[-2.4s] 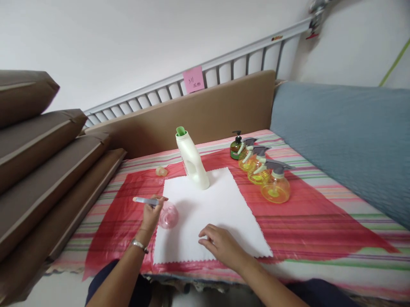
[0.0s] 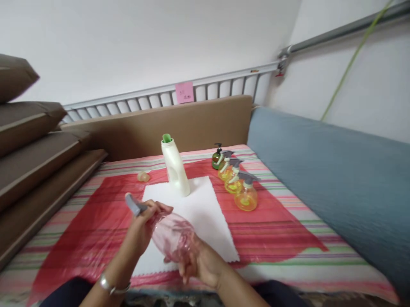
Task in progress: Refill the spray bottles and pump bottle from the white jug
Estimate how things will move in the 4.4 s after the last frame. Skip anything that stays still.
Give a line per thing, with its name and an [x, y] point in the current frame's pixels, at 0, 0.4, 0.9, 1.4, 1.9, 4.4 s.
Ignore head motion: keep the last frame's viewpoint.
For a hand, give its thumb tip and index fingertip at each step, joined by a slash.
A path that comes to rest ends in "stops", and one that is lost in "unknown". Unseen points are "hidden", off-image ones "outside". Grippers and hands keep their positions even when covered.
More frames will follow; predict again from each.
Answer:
left hand: [158, 207]/[158, 214] [158, 207]/[157, 214] [164, 212]/[163, 220] [159, 206]/[163, 216] [152, 202]/[161, 208] [159, 205]/[164, 211]
right hand: [194, 228]/[172, 237] [183, 248]/[171, 227] [191, 235]/[173, 229] [192, 231]/[168, 244] [186, 244]/[180, 222] [189, 238]/[176, 233]

